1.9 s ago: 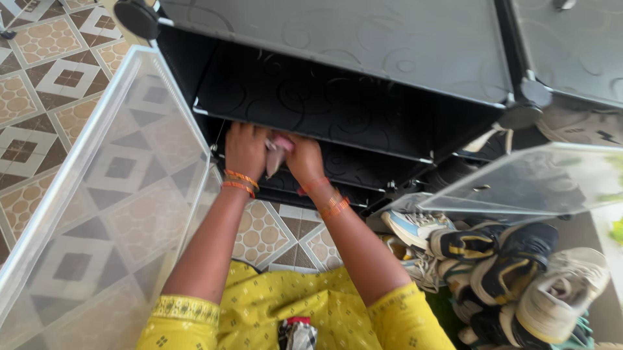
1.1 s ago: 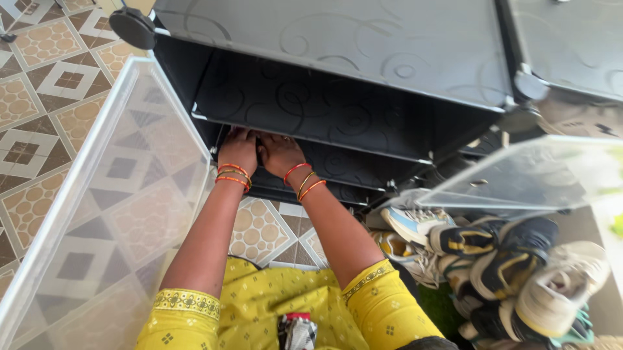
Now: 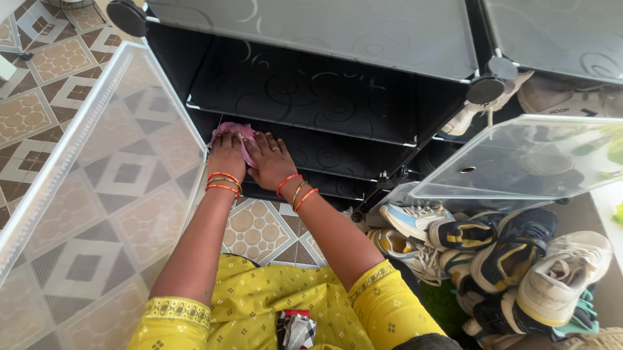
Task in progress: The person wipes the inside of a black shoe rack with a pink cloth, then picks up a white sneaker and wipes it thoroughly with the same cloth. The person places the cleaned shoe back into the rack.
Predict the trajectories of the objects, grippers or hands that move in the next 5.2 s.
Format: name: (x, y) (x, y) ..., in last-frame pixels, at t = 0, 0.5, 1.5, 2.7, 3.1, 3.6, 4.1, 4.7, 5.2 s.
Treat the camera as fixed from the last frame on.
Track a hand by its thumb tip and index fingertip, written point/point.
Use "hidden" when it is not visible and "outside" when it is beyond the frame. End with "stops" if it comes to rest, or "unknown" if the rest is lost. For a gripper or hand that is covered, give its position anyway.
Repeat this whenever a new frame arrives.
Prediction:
pink patterned cloth: (239, 138) (276, 155) (293, 158) hidden (329, 164) (333, 173) (329, 204) (324, 248) (317, 257)
left hand: (237, 147)/(236, 132) (265, 151)/(261, 148) (289, 170)/(287, 146) (320, 149)/(320, 139) (323, 175)/(324, 158) (331, 169)/(333, 164) (333, 163)/(337, 149) (309, 230)/(306, 214) (287, 269)/(288, 250)
right hand: (253, 171)/(246, 136) (289, 162)/(282, 154) (292, 167)/(296, 145) (327, 149)/(329, 145) (329, 177)/(337, 156) (337, 169)/(344, 171) (339, 162)/(343, 149) (331, 236)/(336, 227) (351, 263)/(333, 256)

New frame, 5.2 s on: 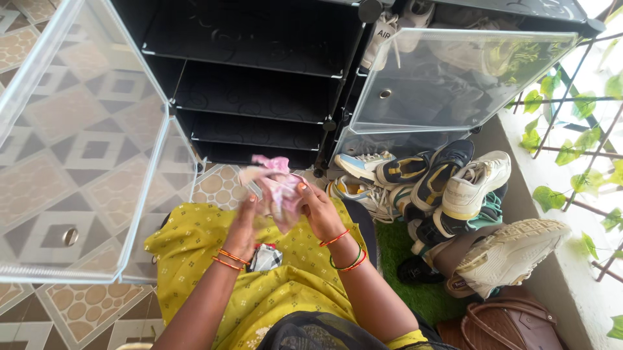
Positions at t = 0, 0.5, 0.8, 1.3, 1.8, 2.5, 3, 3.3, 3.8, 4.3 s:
pink patterned cloth: (276, 189) (272, 198) (275, 201) (243, 206) (259, 229) (275, 208) (281, 192) (264, 222) (262, 191) (280, 202)
left hand: (252, 200)/(254, 190) (220, 189)/(225, 182) (222, 188)/(236, 177) (199, 184)/(216, 167) (203, 176)/(237, 164) (224, 192)/(262, 196) (267, 216)/(295, 217) (230, 193)/(273, 194) (193, 185)/(240, 175) (254, 212)/(259, 202)
right hand: (303, 187)/(289, 185) (321, 191)/(312, 185) (346, 184)/(310, 182) (296, 197)/(306, 174) (308, 212)/(267, 202) (319, 184)/(283, 178) (314, 177)/(284, 168) (304, 192)/(288, 188) (332, 176)/(307, 181) (323, 185)/(305, 191)

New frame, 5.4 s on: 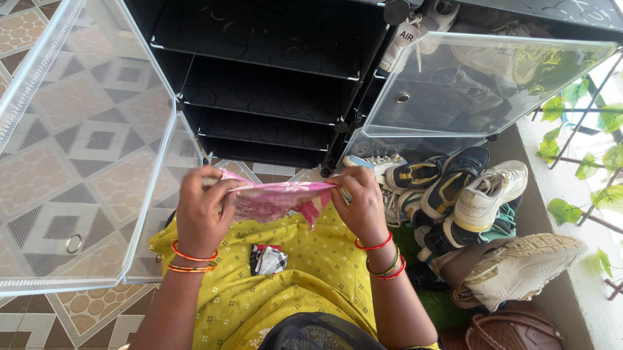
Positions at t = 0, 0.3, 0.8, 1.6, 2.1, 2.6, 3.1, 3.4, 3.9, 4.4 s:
pink patterned cloth: (276, 198) (282, 187) (279, 191) (298, 187) (273, 188) (272, 180) (275, 180) (272, 176) (268, 185) (246, 114)
left hand: (231, 194)/(232, 183) (211, 150)/(232, 140) (240, 188)/(231, 169) (255, 184)/(271, 181) (219, 168)/(223, 165) (252, 171)/(248, 173) (253, 171)/(244, 175) (223, 164)/(201, 151) (240, 203)/(238, 174) (217, 104)/(221, 102)
right hand: (333, 190)/(332, 180) (350, 154)/(334, 151) (318, 183)/(313, 185) (337, 164)/(313, 164) (329, 182)/(321, 187) (307, 172)/(312, 159) (321, 168)/(314, 163) (327, 170)/(325, 150) (304, 187)/(302, 177) (278, 121)/(278, 119)

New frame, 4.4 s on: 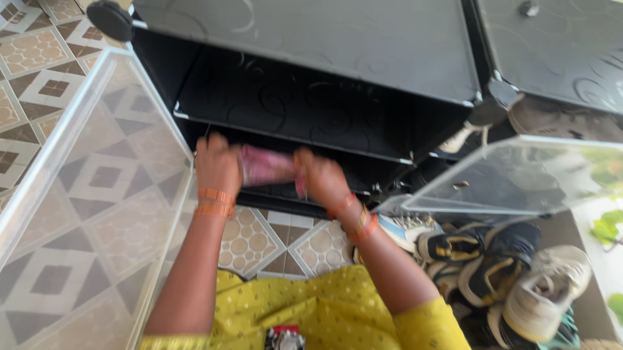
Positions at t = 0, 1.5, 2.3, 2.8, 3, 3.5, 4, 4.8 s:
pink patterned cloth: (268, 166) (253, 158) (296, 165) (321, 170) (329, 178) (340, 152) (329, 161) (311, 218)
left hand: (236, 155)/(240, 153) (240, 175)/(242, 162) (302, 158)/(298, 153) (309, 183)/(312, 165) (314, 187)/(318, 174) (332, 144)/(333, 140) (319, 170)/(323, 166) (294, 224)/(298, 219)
right hand: (303, 174)/(302, 171) (272, 177)/(264, 161) (309, 156)/(312, 153) (315, 188)/(320, 167) (325, 198)/(325, 175) (339, 159)/(346, 151) (324, 171)/(346, 155) (312, 232)/(311, 213)

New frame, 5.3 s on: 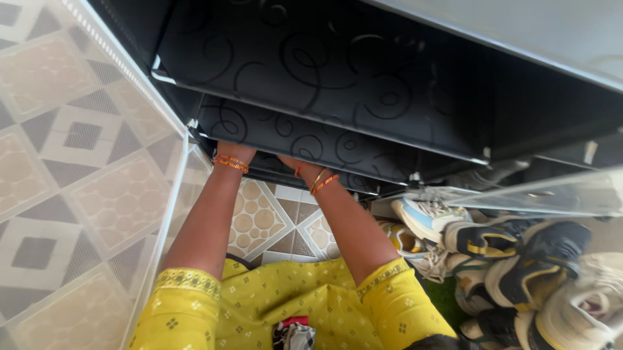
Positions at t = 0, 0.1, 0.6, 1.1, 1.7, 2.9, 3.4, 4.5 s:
pink patterned cloth: (293, 176) (287, 171) (257, 151) (289, 183) hidden (347, 205) hidden (312, 242)
left hand: (261, 122)/(255, 110) (255, 126)/(248, 115) (254, 155)/(254, 142) (281, 202)/(282, 199) (297, 147)/(293, 141) (341, 196)/(340, 190) (334, 161)/(334, 151) (308, 226)/(307, 226)
right hand: (282, 142)/(282, 135) (283, 142)/(284, 135) (265, 163)/(268, 147) (298, 197)/(293, 193) (311, 151)/(316, 146) (351, 200)/(357, 190) (343, 167)/(344, 162) (316, 235)/(319, 228)

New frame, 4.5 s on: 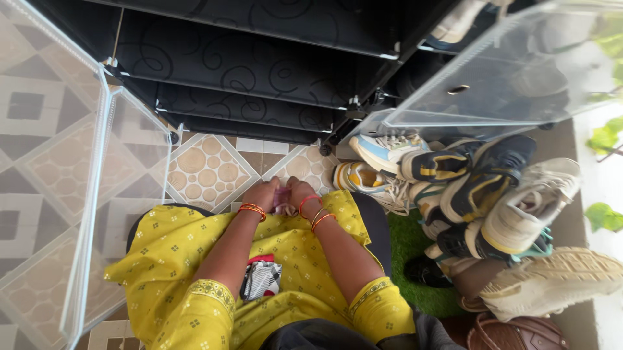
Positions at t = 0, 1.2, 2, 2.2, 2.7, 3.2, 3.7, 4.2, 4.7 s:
pink patterned cloth: (282, 200) (279, 154) (253, 154) (247, 155) (232, 155) (246, 146) (216, 144) (234, 155) (249, 154)
left hand: (276, 185)/(275, 185) (274, 171)/(273, 164) (233, 145)/(231, 134) (222, 146)/(217, 136) (239, 168)/(237, 162) (241, 151)/(235, 141) (226, 153)/(212, 146) (218, 148)/(217, 148) (220, 149)/(220, 149)
right hand: (286, 194)/(289, 187) (280, 178)/(278, 172) (243, 151)/(244, 143) (236, 154)/(229, 143) (249, 175)/(241, 168) (260, 155)/(259, 145) (237, 155)/(232, 152) (245, 151)/(238, 150) (237, 154)/(227, 151)

